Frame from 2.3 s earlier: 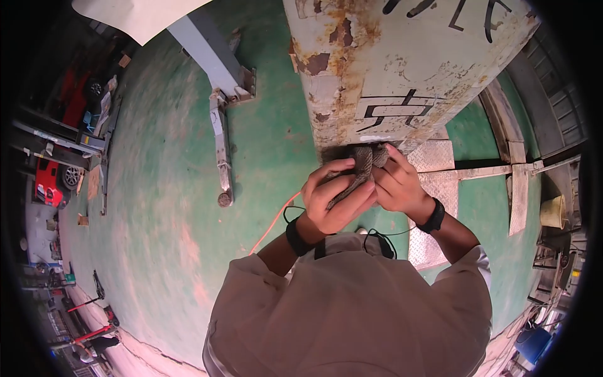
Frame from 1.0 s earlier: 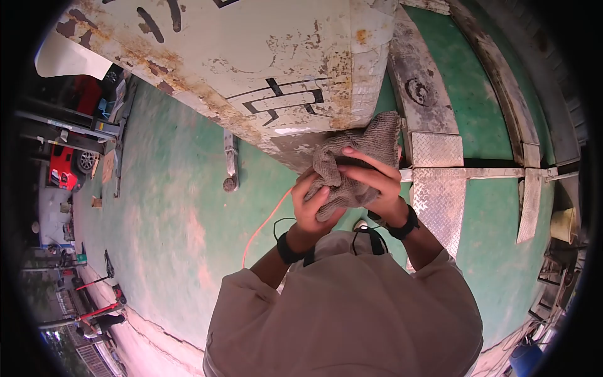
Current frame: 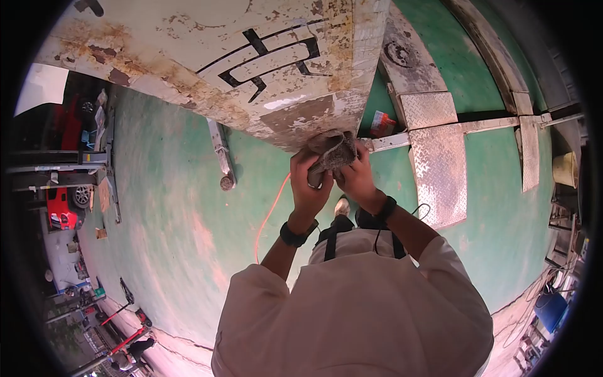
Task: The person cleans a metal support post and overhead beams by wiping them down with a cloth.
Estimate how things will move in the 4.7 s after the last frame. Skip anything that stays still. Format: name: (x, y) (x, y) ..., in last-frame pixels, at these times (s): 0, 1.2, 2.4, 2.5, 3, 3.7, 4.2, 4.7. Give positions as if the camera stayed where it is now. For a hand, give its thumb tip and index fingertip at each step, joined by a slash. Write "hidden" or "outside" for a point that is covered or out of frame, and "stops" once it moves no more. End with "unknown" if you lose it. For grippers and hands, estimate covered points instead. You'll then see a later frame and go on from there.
gray-brown cloth: (331, 154) (539, 209) hidden hidden hidden hidden hidden hidden
left hand: (326, 170)/(317, 155) (540, 202)/(543, 201) unknown
right hand: (334, 171)/(331, 158) (536, 217)/(538, 216) unknown

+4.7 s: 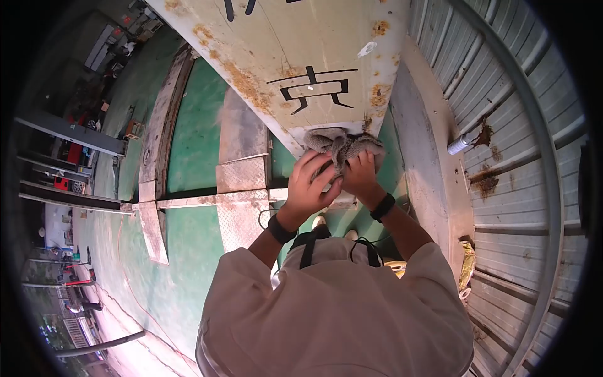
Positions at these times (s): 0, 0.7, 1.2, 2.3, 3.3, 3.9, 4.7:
gray-brown cloth: (344, 148) (366, 144) (379, 112) (353, 154) (308, 165) (330, 166) (362, 156)
left hand: (338, 178)/(335, 167) (363, 172)/(377, 164) (384, 155)/(399, 151) (329, 183)/(335, 174) (290, 176)/(293, 155) (332, 191)/(351, 182) (323, 184)/(335, 184)
right hand: (337, 167)/(336, 157) (346, 162)/(366, 133) (361, 154)/(383, 109) (323, 174)/(329, 155) (298, 182)/(301, 167) (326, 180)/(356, 172) (329, 163)/(351, 152)

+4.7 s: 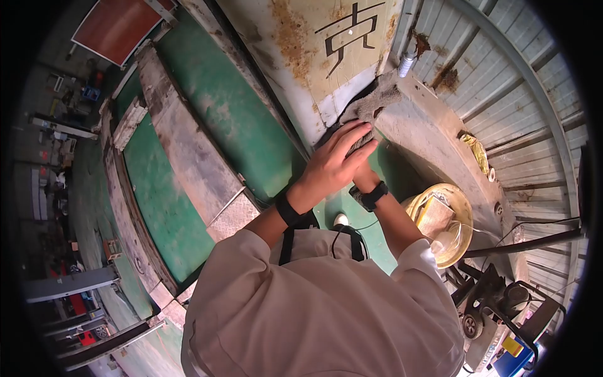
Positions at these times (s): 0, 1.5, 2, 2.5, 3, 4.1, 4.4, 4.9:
gray-brown cloth: (367, 108) (268, 92) (261, 78) (253, 71) (273, 89) (292, 62) (252, 64) (298, 62)
left hand: (358, 152)/(375, 141) (243, 101)/(251, 80) (232, 84)/(238, 62) (229, 75)/(241, 52) (254, 88)/(268, 68) (284, 48)/(291, 34) (249, 54)/(246, 37) (296, 45)/(295, 34)
right hand: (333, 139)/(345, 117) (253, 115)/(258, 96) (251, 105)/(242, 84) (254, 83)/(256, 71) (263, 93)/(277, 83) (289, 68)/(299, 64) (269, 65)/(273, 63) (304, 63)/(315, 59)

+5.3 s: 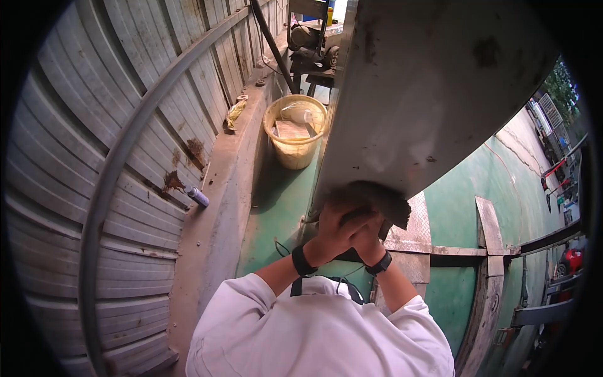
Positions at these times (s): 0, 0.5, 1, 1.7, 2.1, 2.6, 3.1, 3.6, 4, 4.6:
gray-brown cloth: (377, 201) (351, 207) (364, 210) (407, 189) (374, 213) (324, 269) (202, 306) (115, 321) (68, 299) (61, 275)
left hand: (361, 221)/(371, 216) (337, 224)/(344, 216) (355, 228)/(361, 220) (388, 227)/(400, 215) (362, 241)/(371, 229) (330, 280)/(318, 258) (225, 317)/(204, 298) (142, 344)/(120, 318) (92, 319)/(69, 301) (82, 284)/(58, 280)
right hand: (339, 217)/(345, 201) (324, 228)/(325, 211) (334, 222)/(340, 208) (371, 215)/(392, 194) (346, 229)/(356, 210) (329, 275)/(323, 261) (221, 325)/(203, 319) (143, 342)/(120, 341) (93, 314)/(75, 316) (80, 278)/(63, 274)

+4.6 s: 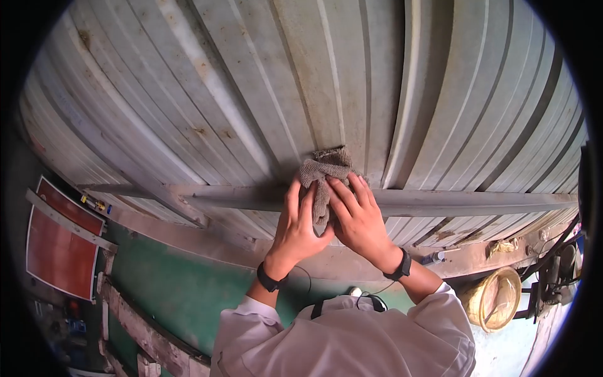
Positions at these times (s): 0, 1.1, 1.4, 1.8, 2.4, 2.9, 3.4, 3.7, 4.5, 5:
gray-brown cloth: (323, 177) (464, 191) (387, 199) (386, 185) (485, 189) (522, 158) (429, 200) (419, 200) (395, 197) (467, 163)
left hand: (328, 219)/(315, 181) (448, 216)/(453, 198) (385, 228)/(376, 210) (396, 217)/(383, 184) (473, 219)/(482, 189) (514, 192)/(519, 157) (428, 228)/(420, 207) (419, 230)/(413, 209) (393, 231)/(386, 206) (461, 197)/(467, 156)
right hand: (337, 216)/(329, 187) (456, 222)/(467, 192) (404, 224)/(388, 194) (397, 202)/(391, 179) (477, 201)/(490, 182) (515, 173)/(527, 150) (432, 227)/(431, 201) (424, 225)/(424, 203) (401, 229)/(397, 199) (465, 175)/(481, 146)

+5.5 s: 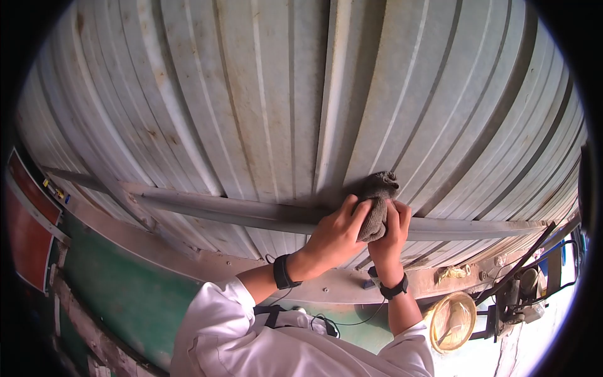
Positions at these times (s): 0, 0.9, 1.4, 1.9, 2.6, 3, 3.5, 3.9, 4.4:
gray-brown cloth: (377, 203) (394, 200) (361, 145) (399, 203) (268, 194) (215, 165) (306, 191) (223, 138) (304, 171)
left hand: (367, 232)/(371, 201) (375, 229)/(381, 203) (352, 170)/(355, 137) (381, 235)/(389, 205) (262, 225)/(250, 201) (220, 191)/(201, 165) (289, 223)/(281, 187) (223, 165)/(201, 134) (292, 203)/(282, 167)
right hand: (373, 220)/(385, 198) (385, 219)/(398, 202) (364, 169)/(366, 134) (396, 225)/(403, 201) (272, 217)/(262, 191) (221, 188)/(207, 157) (299, 209)/(306, 188) (226, 162)/(215, 130) (289, 190)/(299, 165)

